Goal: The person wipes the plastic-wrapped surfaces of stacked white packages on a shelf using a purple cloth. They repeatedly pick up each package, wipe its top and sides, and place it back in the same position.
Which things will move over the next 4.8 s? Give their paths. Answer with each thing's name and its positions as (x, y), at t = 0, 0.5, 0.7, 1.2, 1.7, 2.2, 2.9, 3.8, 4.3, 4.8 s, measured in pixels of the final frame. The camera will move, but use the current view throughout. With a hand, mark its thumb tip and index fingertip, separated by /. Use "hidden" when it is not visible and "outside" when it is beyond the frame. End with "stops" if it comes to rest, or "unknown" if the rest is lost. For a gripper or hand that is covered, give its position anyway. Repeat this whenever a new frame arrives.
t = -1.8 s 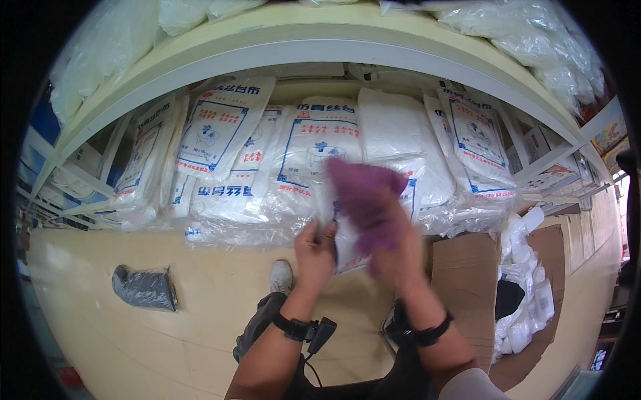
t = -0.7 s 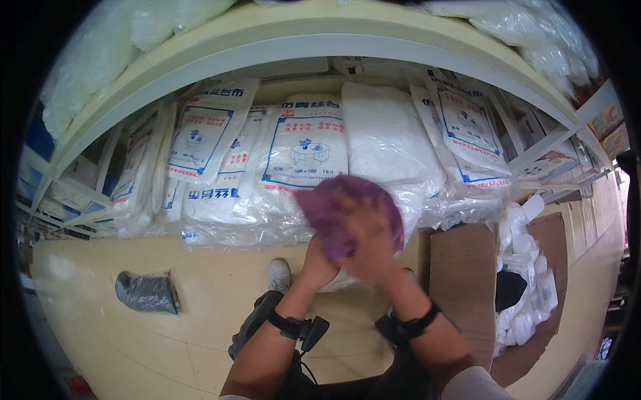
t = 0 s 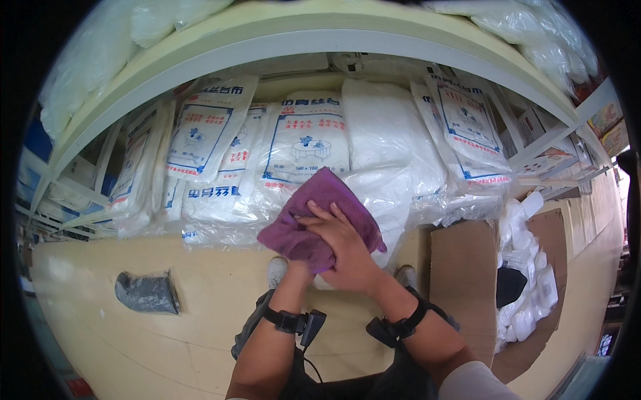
purple cloth: (320, 222) (441, 177) (384, 185) (360, 183) (320, 211) (365, 194) (345, 219) (367, 204) (359, 222) (352, 222)
white printed tablecloth package: (369, 218) (336, 181) (335, 192) (335, 193) (340, 193) (336, 193) (330, 173) (317, 166) (335, 193) (321, 206)
left hand: (331, 233)/(327, 218) (298, 200)/(296, 188) (314, 215)/(319, 202) (317, 219)/(318, 210) (314, 220)/(317, 211) (315, 221)/(328, 218) (329, 221)/(332, 210) (321, 217)/(321, 204) (387, 287)/(385, 259) (372, 294)/(374, 263)
right hand: (323, 259)/(310, 224) (423, 194)/(448, 165) (377, 210)/(382, 175) (360, 206)/(356, 187) (332, 227)/(323, 205) (361, 219)/(360, 195) (353, 243)/(351, 225) (373, 230)/(373, 216) (342, 260)/(360, 220) (350, 265)/(364, 210)

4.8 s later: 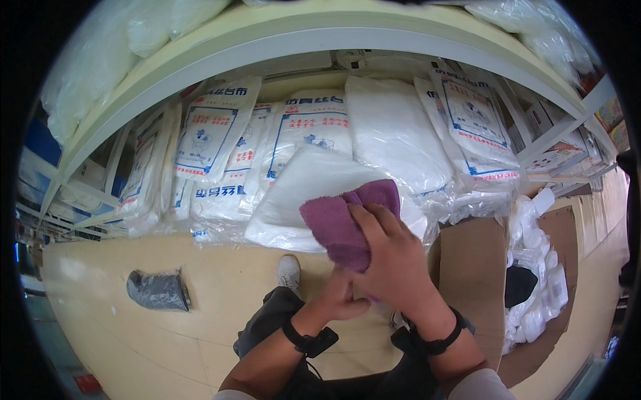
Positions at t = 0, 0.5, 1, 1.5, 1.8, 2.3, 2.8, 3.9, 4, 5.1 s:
purple cloth: (349, 220) (432, 216) (411, 228) (457, 201) (463, 206) (456, 208) (502, 211) (517, 217) (518, 217) (448, 171)
white printed tablecloth package: (320, 205) (361, 221) (345, 213) (354, 282) (308, 256) hidden hidden hidden hidden hidden
white printed tablecloth package: (471, 113) (471, 113) (471, 113) (471, 113) (471, 113) (471, 113) (471, 113) (441, 143) (434, 144) (350, 167)
left hand: (372, 293)/(374, 261) (327, 232)/(321, 212) (331, 230)/(322, 213) (344, 270)/(344, 265) (277, 227)/(281, 229) (256, 229)/(250, 232) (387, 263)/(385, 265) (401, 174)/(400, 168) (388, 175)/(385, 168) (332, 221)/(342, 221)
right hand: (347, 263)/(360, 208) (419, 229)/(409, 204) (424, 218)/(421, 205) (481, 198)/(477, 185) (485, 205)/(479, 192) (478, 207)/(475, 195) (518, 216)/(516, 205) (529, 216)/(529, 210) (535, 218)/(535, 211) (434, 188)/(448, 175)

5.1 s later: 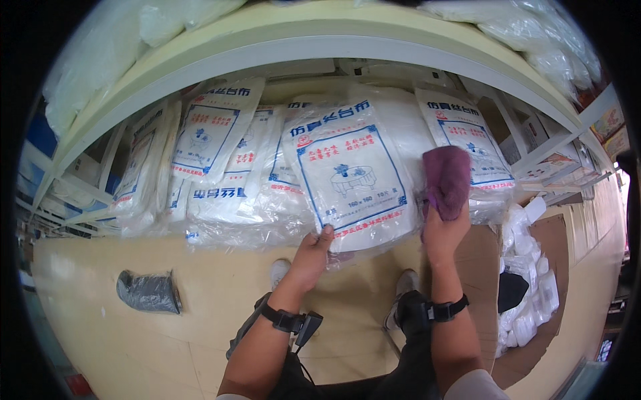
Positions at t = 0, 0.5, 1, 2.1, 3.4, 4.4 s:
purple cloth: (447, 180) (411, 177) (364, 203) (334, 209) (377, 196) (367, 194)
white printed tablecloth package: (351, 174) (369, 189) (365, 193) (380, 223) (344, 238) (357, 188)
left hand: (330, 226)/(339, 227) (336, 234)/(341, 241) (333, 234)/(335, 238) (344, 239)/(338, 229) (308, 227)/(315, 228) (292, 214)/(359, 213)
right hand: (433, 196)/(446, 184) (423, 198)/(428, 181) (368, 222)/(354, 203) (341, 229)/(331, 213) (380, 210)/(374, 197) (361, 230)/(387, 183)

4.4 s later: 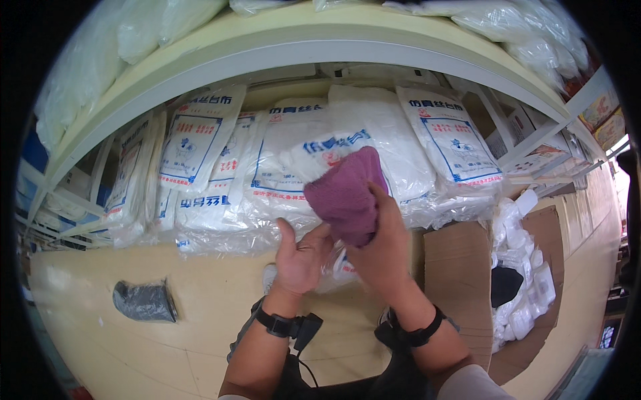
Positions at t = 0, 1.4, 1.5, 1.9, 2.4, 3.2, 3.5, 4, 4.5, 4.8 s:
purple cloth: (349, 196) (334, 233) (338, 230) (432, 180) (417, 176) (383, 180) (372, 184) (343, 203) (349, 195) (411, 166)
white printed tablecloth package: (339, 190) (331, 174) (331, 174) (333, 177) (341, 192) (340, 219) (350, 227) (361, 244) (362, 245) (346, 254)
left hand: (276, 219)/(344, 215) (321, 223)/(324, 213) (320, 227)/(323, 214) (317, 223)/(322, 218) (327, 250)/(326, 245) (323, 236)/(322, 231) (332, 247)/(335, 246) (333, 244)/(332, 249) (333, 252)/(327, 256) (321, 248)/(321, 252)
right hand: (344, 232)/(368, 184) (356, 243)/(342, 225) (353, 244)/(338, 226) (428, 198)/(435, 184) (410, 200)/(409, 175) (371, 213)/(367, 184) (377, 204)/(365, 183) (347, 219)/(332, 202) (347, 213)/(331, 194) (423, 192)/(422, 170)

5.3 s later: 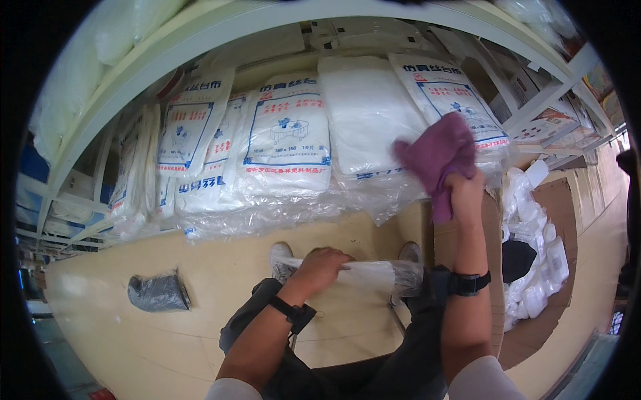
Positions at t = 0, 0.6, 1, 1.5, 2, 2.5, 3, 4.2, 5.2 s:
purple cloth: (441, 160) (415, 262) (390, 283) (414, 252) (442, 208) (477, 227) (454, 239) (466, 226) (418, 216)
white printed tablecloth package: (356, 276) (378, 297) (349, 309) (378, 275) (382, 243) (385, 249) (412, 218) (375, 217) hidden
left hand: (343, 268)/(353, 262) (351, 272)/(363, 264) (350, 265)/(356, 257) (349, 258)/(362, 241) (368, 256)/(363, 252) (367, 252)/(352, 241) (399, 256)/(402, 232) (369, 214)/(362, 206) (371, 225)/(372, 218)
right hand: (443, 179)/(441, 168) (417, 256)/(410, 254) (388, 275)/(383, 278) (411, 243)/(403, 242) (450, 218)/(447, 218) (476, 235)/(480, 233) (452, 233)/(457, 237) (466, 229)/(473, 226) (437, 215)/(431, 201)

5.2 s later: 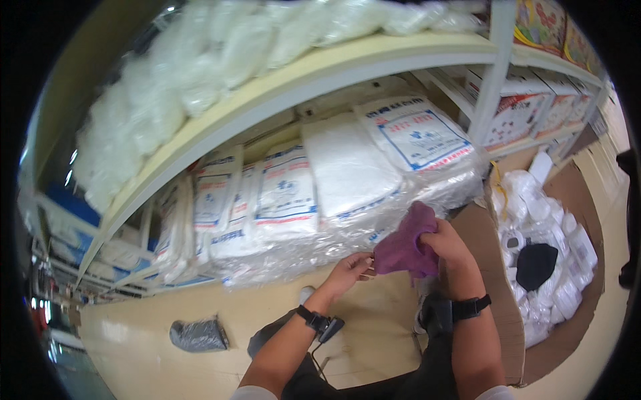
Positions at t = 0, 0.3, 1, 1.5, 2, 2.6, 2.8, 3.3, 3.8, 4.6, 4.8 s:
purple cloth: (407, 244) (356, 246) (320, 208) (297, 244) (306, 213) (381, 196) (376, 199) (371, 201) (370, 201) (398, 174) (341, 195)
white printed tablecloth package: (285, 192) (285, 192) (285, 192) (285, 192) (285, 192) (285, 192) (285, 192) (290, 212) (275, 209) (304, 206) (304, 206)
left hand: (366, 260)/(369, 253) (336, 259)/(327, 241) (300, 241)/(291, 227) (303, 246)/(302, 235) (321, 246)/(304, 221) (272, 234)/(254, 230) (271, 239)/(259, 235) (267, 240)/(273, 237) (261, 240)/(260, 228) (299, 242)/(299, 233) (298, 239)/(305, 233)
right hand: (420, 239)/(415, 227) (382, 245)/(367, 230) (347, 218)/(334, 189) (308, 240)/(313, 226) (317, 233)/(329, 205) (386, 184)/(385, 180) (379, 189)/(382, 182) (372, 193)/(374, 186) (372, 192)/(376, 184) (398, 184)/(414, 160) (355, 222)/(351, 195)

